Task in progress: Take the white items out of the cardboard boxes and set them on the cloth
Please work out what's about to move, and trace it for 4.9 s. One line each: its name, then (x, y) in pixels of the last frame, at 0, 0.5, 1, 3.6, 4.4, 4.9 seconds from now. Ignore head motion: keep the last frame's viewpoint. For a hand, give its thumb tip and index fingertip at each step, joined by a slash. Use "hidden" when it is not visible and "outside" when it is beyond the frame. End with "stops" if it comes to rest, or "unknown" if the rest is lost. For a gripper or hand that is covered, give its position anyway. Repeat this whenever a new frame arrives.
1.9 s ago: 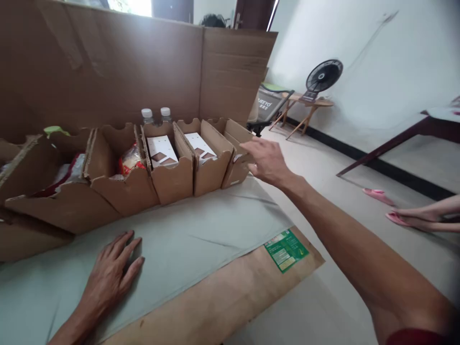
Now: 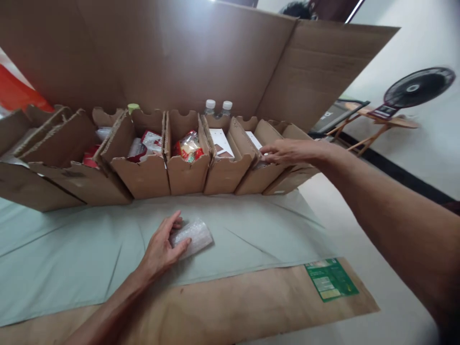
bubble wrap piece: (194, 237) (193, 237) (194, 237) (165, 240) (125, 292) (133, 236)
bubble wrap piece: (135, 149) (135, 149) (135, 149) (135, 149) (135, 149) (121, 142)
left hand: (185, 237)/(181, 212) (184, 236)/(184, 214) (186, 239)/(188, 222) (155, 243)/(154, 236) (102, 300)/(113, 263) (126, 253)/(114, 216)
right hand: (263, 156)/(259, 164) (260, 161)/(259, 167) (257, 164)/(259, 163) (184, 158)/(181, 159) (111, 228)/(95, 233) (117, 145)/(131, 143)

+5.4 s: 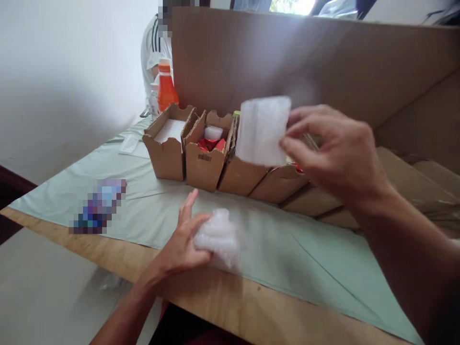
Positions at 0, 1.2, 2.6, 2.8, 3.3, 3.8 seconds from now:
bubble wrap piece: (218, 238) (210, 232) (190, 228) (172, 215) (153, 238) hidden
bubble wrap piece: (213, 132) (216, 110) hidden hidden hidden hidden
bubble wrap piece: (171, 130) (171, 130) (165, 108) (186, 133) (160, 204) hidden
left hand: (208, 251)/(215, 223) (197, 244)/(202, 218) (177, 246)/(177, 216) (168, 226)/(161, 209) (151, 241)/(154, 215) unknown
right hand: (277, 138)/(268, 142) (228, 105)/(227, 105) (177, 110)/(181, 116) (200, 133)/(199, 142) (173, 240)/(157, 220) (182, 220)/(176, 205)

